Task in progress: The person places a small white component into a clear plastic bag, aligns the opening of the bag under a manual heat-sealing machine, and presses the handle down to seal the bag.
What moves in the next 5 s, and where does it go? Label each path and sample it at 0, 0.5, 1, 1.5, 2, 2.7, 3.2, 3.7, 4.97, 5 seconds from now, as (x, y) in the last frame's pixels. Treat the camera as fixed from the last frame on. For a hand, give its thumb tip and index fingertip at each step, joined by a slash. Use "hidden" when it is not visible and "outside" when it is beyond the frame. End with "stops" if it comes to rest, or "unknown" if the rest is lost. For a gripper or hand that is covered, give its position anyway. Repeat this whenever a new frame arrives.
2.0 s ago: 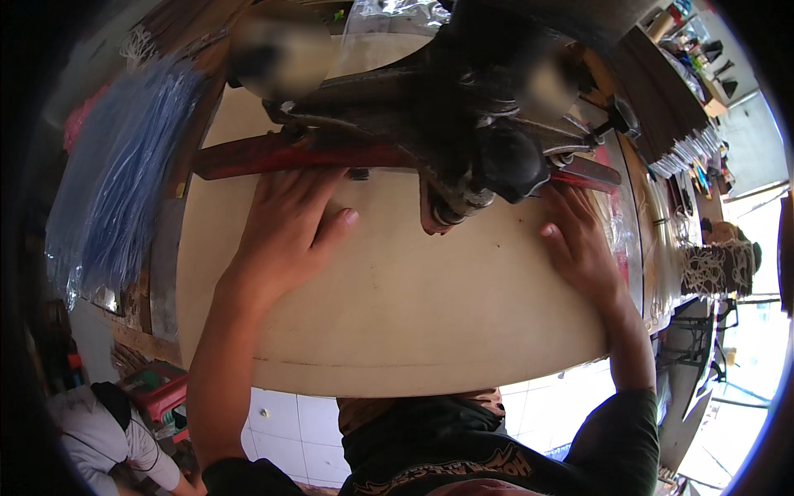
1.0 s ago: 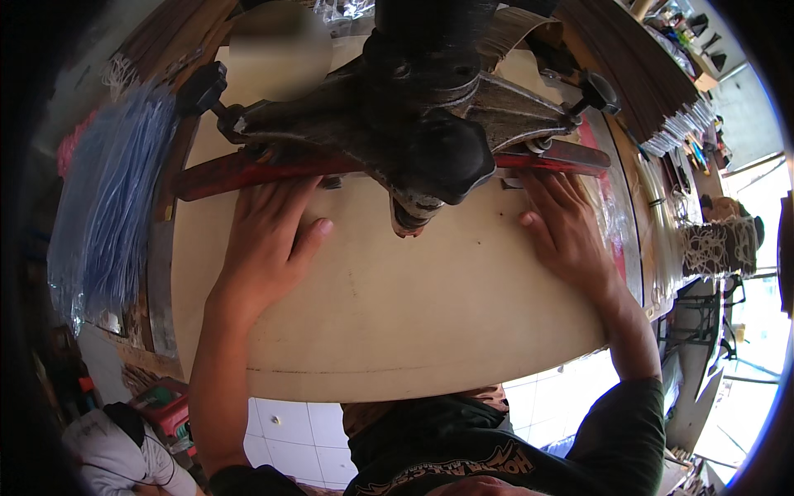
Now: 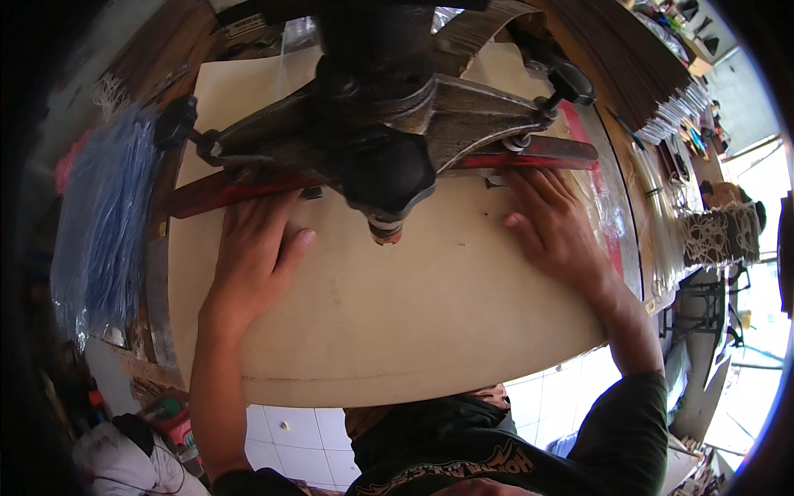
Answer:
left hand: (304, 236)/(295, 185) (308, 234)/(297, 186) (314, 232)/(300, 185) (318, 232)/(305, 179) (320, 233)/(304, 187) (312, 234)/(298, 186) (309, 234)/(297, 187) stops
right hand: (507, 217)/(511, 167) (508, 216)/(512, 168) (513, 215)/(515, 171) (527, 211)/(523, 179) (549, 223)/(539, 201) (518, 221)/(520, 176) (512, 217)/(514, 167) stops

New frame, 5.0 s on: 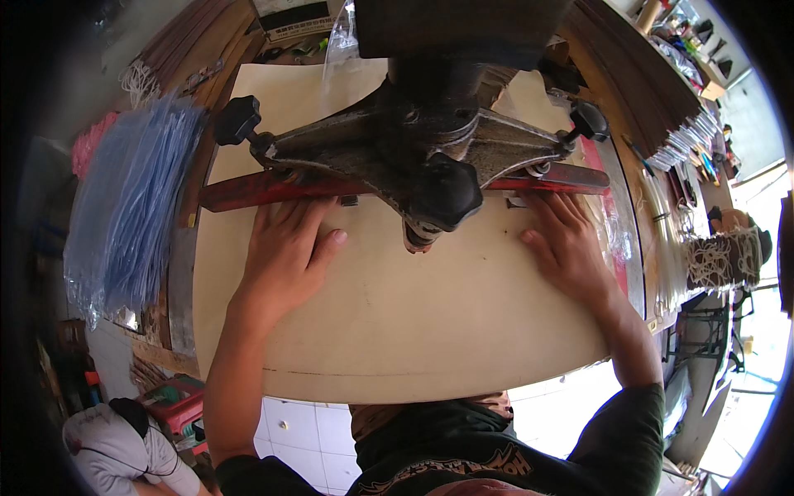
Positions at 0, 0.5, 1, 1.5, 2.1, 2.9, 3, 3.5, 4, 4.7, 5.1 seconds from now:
clear plastic handle strip: hidden hidden hidden hidden (690, 216) (696, 277) (692, 293) (440, 355) (418, 365) (536, 324) (484, 304)
left hand: (336, 236)/(325, 199) (332, 346)/(338, 303) outside (472, 434)/(485, 412) (471, 402)/(476, 386) (467, 408)/(473, 392) (471, 405)/(476, 388) (399, 356)/(409, 319) (413, 377)/(419, 326) (416, 337)/(412, 292) (379, 315)/(377, 283)
right hand: (526, 233)/(530, 189) (577, 218)/(580, 217) (662, 224)/(669, 219) (668, 218)/(667, 220) (663, 225)/(668, 218) (679, 258)/(678, 245) (680, 270)/(677, 254) (499, 369)/(501, 351) (532, 368)/(500, 369) (591, 314)/(583, 295) (596, 275)/(577, 254)

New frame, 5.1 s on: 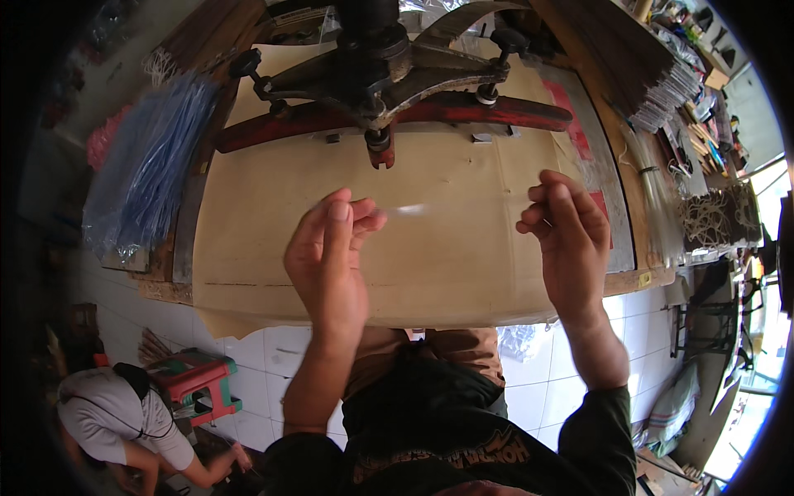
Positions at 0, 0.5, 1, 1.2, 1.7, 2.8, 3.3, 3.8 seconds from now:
clear plastic handle strip: (437, 207) (423, 200) (428, 203) (426, 202) (417, 197) stops
left hand: (338, 211)/(342, 189) (366, 156)/(363, 152) (372, 161)/(362, 159) (373, 170)/(366, 163) (360, 182)/(368, 167) (361, 176)/(363, 155) (358, 177)/(364, 149) (357, 181)/(367, 136)
right hand: (555, 188)/(535, 172) (462, 151)/(458, 144) (455, 154)/(461, 145) (454, 159)/(456, 145) (468, 161)/(459, 140) (476, 160)/(461, 140) (469, 156)/(458, 137) (466, 157)/(458, 138)

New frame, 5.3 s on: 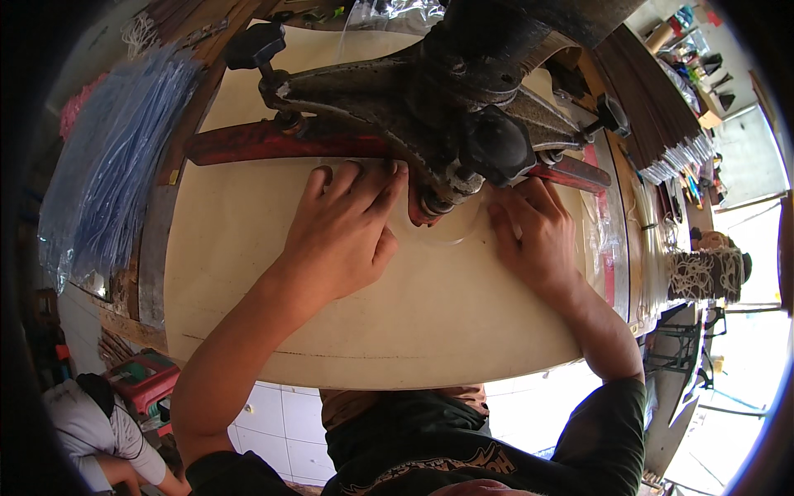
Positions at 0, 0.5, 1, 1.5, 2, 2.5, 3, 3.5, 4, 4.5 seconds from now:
left hand: (376, 225)/(394, 168) (378, 226)/(394, 169) (377, 231)/(389, 190) (375, 232)/(391, 190) (376, 231)/(396, 182) (386, 229)/(393, 193) (388, 232)/(397, 195) (388, 233)/(397, 195) (393, 234)/(400, 196) (395, 232)/(399, 194)

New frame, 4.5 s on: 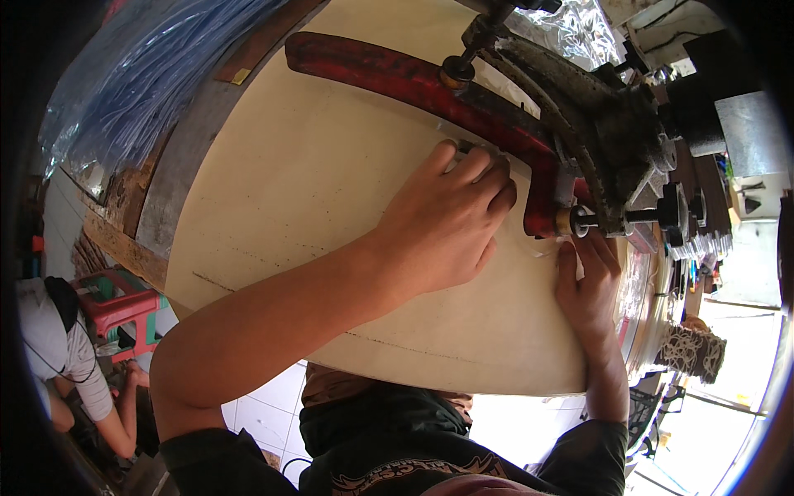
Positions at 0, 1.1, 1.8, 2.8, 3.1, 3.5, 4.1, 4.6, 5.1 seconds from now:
left hand: (479, 227)/(495, 192) (472, 229)/(481, 201) (465, 200)/(465, 191) (452, 206)/(487, 186) (460, 206)/(487, 180) (466, 208)/(495, 182) (468, 210)/(493, 185) (463, 213)/(500, 181) (471, 213)/(496, 191)
right hand: (573, 248)/(570, 218) (574, 249)/(570, 226) (609, 249)/(604, 239) (570, 243)/(568, 229) (571, 244)/(572, 223) stops

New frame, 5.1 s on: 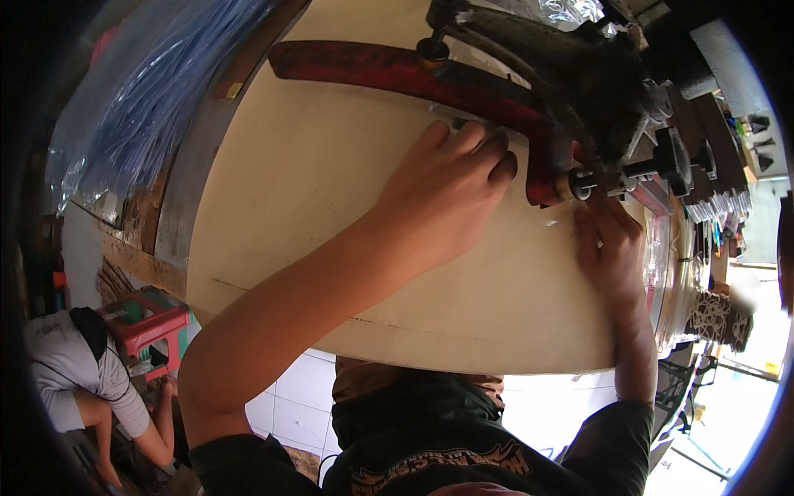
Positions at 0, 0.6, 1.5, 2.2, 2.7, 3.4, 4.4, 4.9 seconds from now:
left hand: (475, 191)/(498, 166) (481, 189)/(497, 166) (476, 192)/(494, 164) (465, 178)/(467, 171) (468, 170)/(464, 168) (460, 168)/(464, 164) (463, 170)/(471, 159) (457, 172)/(480, 138)
right hand: (586, 213)/(583, 187) (586, 212)/(583, 190) (585, 215)/(585, 197) (609, 218)/(606, 205) (619, 235)/(620, 228) (593, 221)/(591, 213) (591, 224)/(589, 212) (579, 219)/(578, 189)

